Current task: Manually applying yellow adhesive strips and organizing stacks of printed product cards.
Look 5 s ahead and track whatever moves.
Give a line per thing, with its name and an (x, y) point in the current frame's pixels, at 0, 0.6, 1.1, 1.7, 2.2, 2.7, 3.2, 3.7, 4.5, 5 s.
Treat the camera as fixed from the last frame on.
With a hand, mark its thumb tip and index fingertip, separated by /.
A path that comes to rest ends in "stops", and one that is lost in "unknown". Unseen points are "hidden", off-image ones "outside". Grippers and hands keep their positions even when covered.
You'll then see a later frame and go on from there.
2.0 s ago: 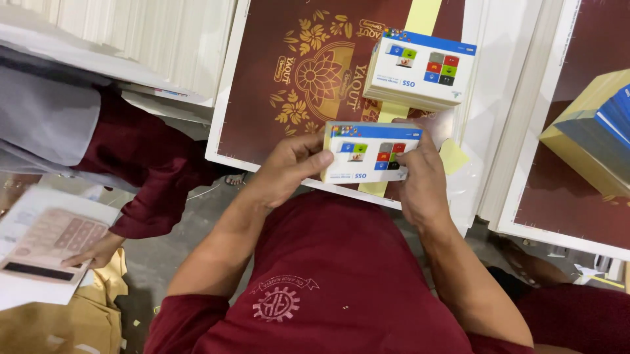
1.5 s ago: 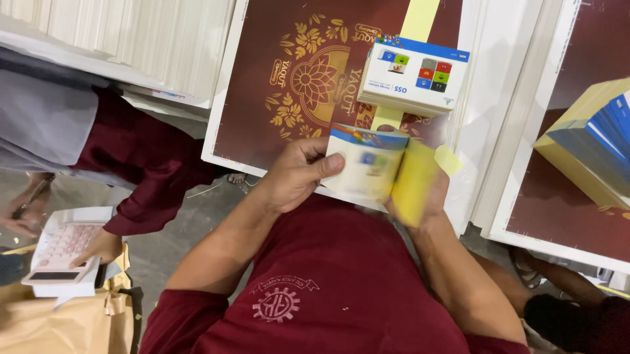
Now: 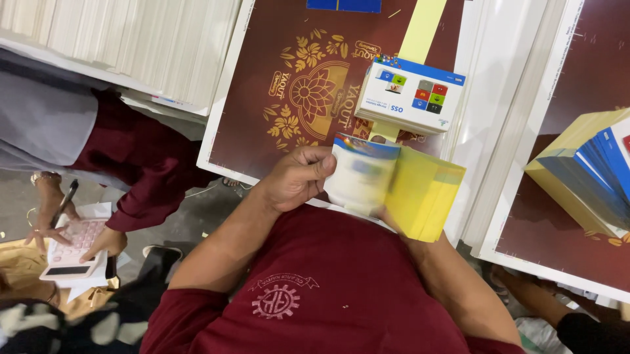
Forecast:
small stack of printed product cards: (384, 182) (359, 160) (355, 169) (356, 176) (353, 177) (354, 180) (356, 175) (345, 175) (387, 123) (442, 65)
left hand: (327, 158)/(341, 169) (325, 142)/(335, 131) (317, 139)/(332, 142) (320, 165)/(342, 152) (317, 166)/(341, 166) (319, 166)/(340, 161) (319, 163)/(341, 148) (312, 150)/(332, 146) (344, 101)/(351, 90) (418, 39)/(404, 29)
right hand: (362, 179)/(379, 147) (382, 171)/(392, 137) (378, 178)/(373, 154) (399, 172)/(379, 157) (401, 174)/(378, 162) (397, 175)/(377, 160) (396, 165)/(376, 151) (387, 173)/(373, 172) (427, 153)/(434, 133) (485, 74)/(490, 63)

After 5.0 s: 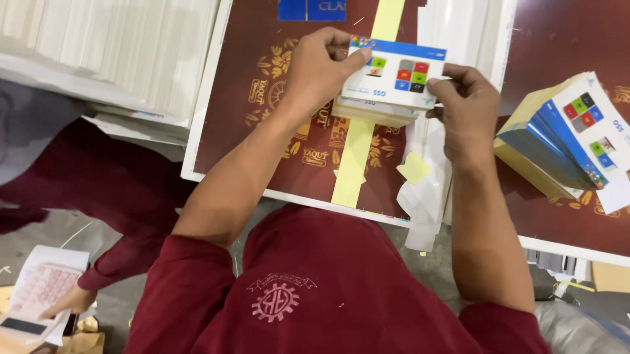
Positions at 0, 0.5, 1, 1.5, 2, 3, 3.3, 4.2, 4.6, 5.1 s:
small stack of printed product cards: (394, 75) (391, 82) (394, 86) (390, 91) (391, 90) (390, 95) (390, 99) (399, 88) stops
left hand: (368, 52)/(354, 43) (368, 59)/(348, 51) (348, 121)/(373, 27) (348, 121)/(367, 29) (354, 55)/(374, 68) (339, 122)/(336, 108) (342, 124)/(337, 107) (337, 143)/(333, 141) (353, 182)/(352, 170) (357, 121)/(332, 103)
right hand: (434, 81)/(437, 70) (429, 90)/(430, 82) (416, 137)/(449, 45) (416, 136)/(438, 54) (463, 77)/(407, 89) (410, 138)/(412, 135) (405, 144)/(415, 141) (402, 178)/(402, 162) (372, 190)/(382, 169) (375, 176)/(390, 167)

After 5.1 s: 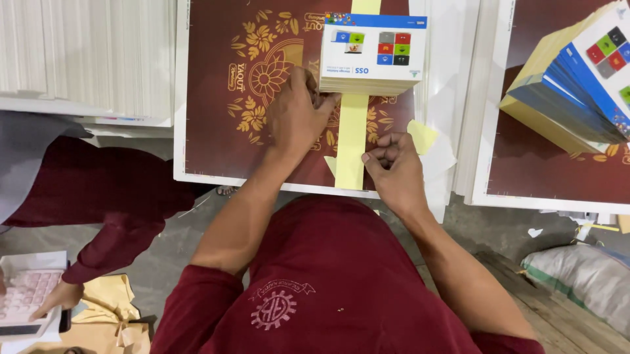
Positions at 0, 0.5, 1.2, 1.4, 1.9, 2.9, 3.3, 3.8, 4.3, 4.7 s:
small stack of printed product cards: (373, 51) (373, 51) (362, 58) (361, 62) (361, 67) (370, 77) (366, 83) (359, 84) (371, 88) (374, 74)
long yellow adhesive strip: (353, 118) (356, 119) (358, 82) (362, 80) outside (369, 74) (342, 137) (344, 143) (344, 147) (344, 140)
torn yellow backing piece: hidden hidden hidden hidden hidden hidden (404, 46) (410, 38) (503, 21) (454, 131)
left hand: (338, 98)/(308, 83) (325, 121)/(314, 106) (352, 80)/(346, 71) (354, 76)/(349, 66) (352, 73)/(343, 68) (364, 58)/(361, 39) (368, 56)/(367, 41) (373, 48)/(373, 38) (376, 44)/(374, 38) (351, 88)/(353, 78)
right hand: (366, 156)/(382, 143) (375, 144)/(371, 138) outside outside outside (393, 42)/(401, 30) (374, 63)/(374, 41) (383, 36)/(384, 29) outside (452, 124)/(462, 112)

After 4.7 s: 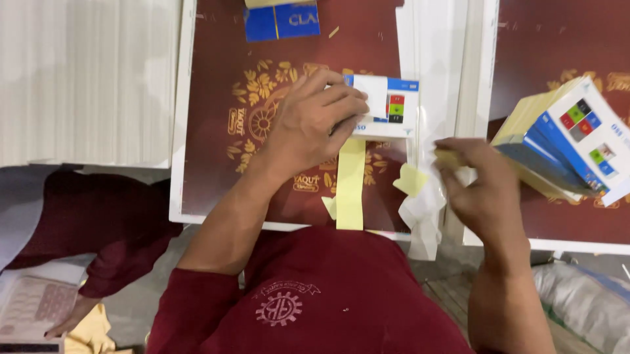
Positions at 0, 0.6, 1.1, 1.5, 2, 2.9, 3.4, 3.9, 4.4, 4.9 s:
small stack of printed product cards: (379, 106) (374, 105) (360, 109) stops
long yellow adhesive strip: (351, 162) (348, 166) (344, 150) (340, 154) (341, 156) (340, 156) (338, 157) (338, 156) (339, 159) (344, 168)
left hand: (358, 117)/(361, 108) (358, 135)/(360, 117) (330, 147)/(331, 133) (329, 173)/(330, 170) (328, 181)/(331, 177) (329, 181)/(334, 180) (332, 181)/(338, 179) (332, 181)/(337, 179) (337, 188)/(342, 189) (328, 162)/(325, 154)
right hand: (446, 152)/(454, 141) (362, 222)/(341, 209) (360, 160)/(362, 150) (343, 171)/(344, 165) (338, 177)/(343, 169) (340, 181)/(344, 173) (342, 181)/(345, 174) (344, 181)/(346, 173) (344, 189)/(341, 184) (360, 212)/(353, 210)

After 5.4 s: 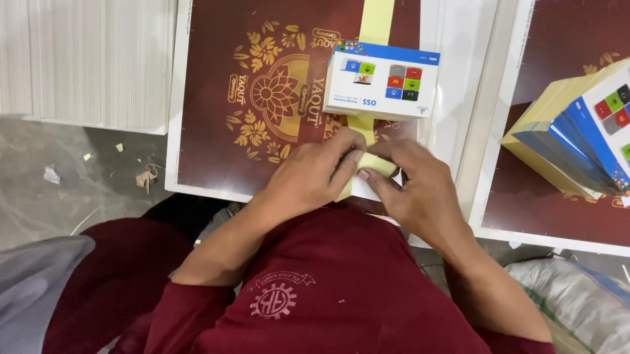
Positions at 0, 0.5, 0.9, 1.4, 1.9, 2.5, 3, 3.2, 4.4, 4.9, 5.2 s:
long yellow adhesive strip: (362, 133) (369, 134) (367, 136) (362, 140) (362, 140) (362, 140) (356, 148) (372, 28) (361, 135) (358, 138) (356, 142)
torn yellow backing piece: hidden hidden (445, 160) (398, 211) stops
left hand: (358, 158)/(357, 145) (353, 165)/(366, 146) (349, 174)/(367, 156) (333, 112)/(327, 87) (339, 110)/(335, 84) (367, 113)/(367, 90) (376, 117)/(368, 92) (372, 115)/(364, 98) (369, 111)/(367, 90) (372, 110)/(374, 84) (372, 107)/(371, 85)
right hand: (365, 173)/(374, 140) (373, 168)/(380, 162) (449, 155)/(458, 145) (428, 131)/(449, 98) (436, 122)/(447, 97) (435, 117)/(422, 99) outside outside (396, 96)/(383, 84) (400, 108)/(384, 95) (384, 172)/(366, 154)

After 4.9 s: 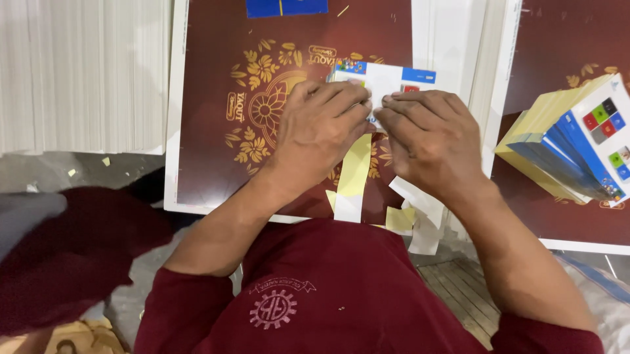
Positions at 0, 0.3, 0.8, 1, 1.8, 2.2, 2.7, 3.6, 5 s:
small stack of printed product cards: (382, 96) (381, 94) (381, 95) (380, 95) (378, 96) (381, 99) (384, 103) (385, 105) (389, 109)
long yellow adhesive strip: (357, 157) (354, 160) (360, 162) (361, 160) (363, 148) (374, 141) (378, 141) (381, 118) (379, 114)
left hand: (370, 128)/(370, 104) (369, 125)/(368, 104) (369, 126)/(368, 106) (369, 126)/(364, 110) (367, 131)/(361, 115) (351, 142)/(363, 117) (353, 126)/(367, 119) (373, 137)/(361, 127) (395, 81)/(373, 74)
right hand: (397, 126)/(381, 114) (383, 186)/(364, 169) (379, 170)/(370, 147) (379, 162)/(373, 152) (382, 151)/(375, 147) (391, 134)/(392, 139) (397, 137)/(393, 143) (389, 133)/(399, 129) (394, 108)/(440, 101)

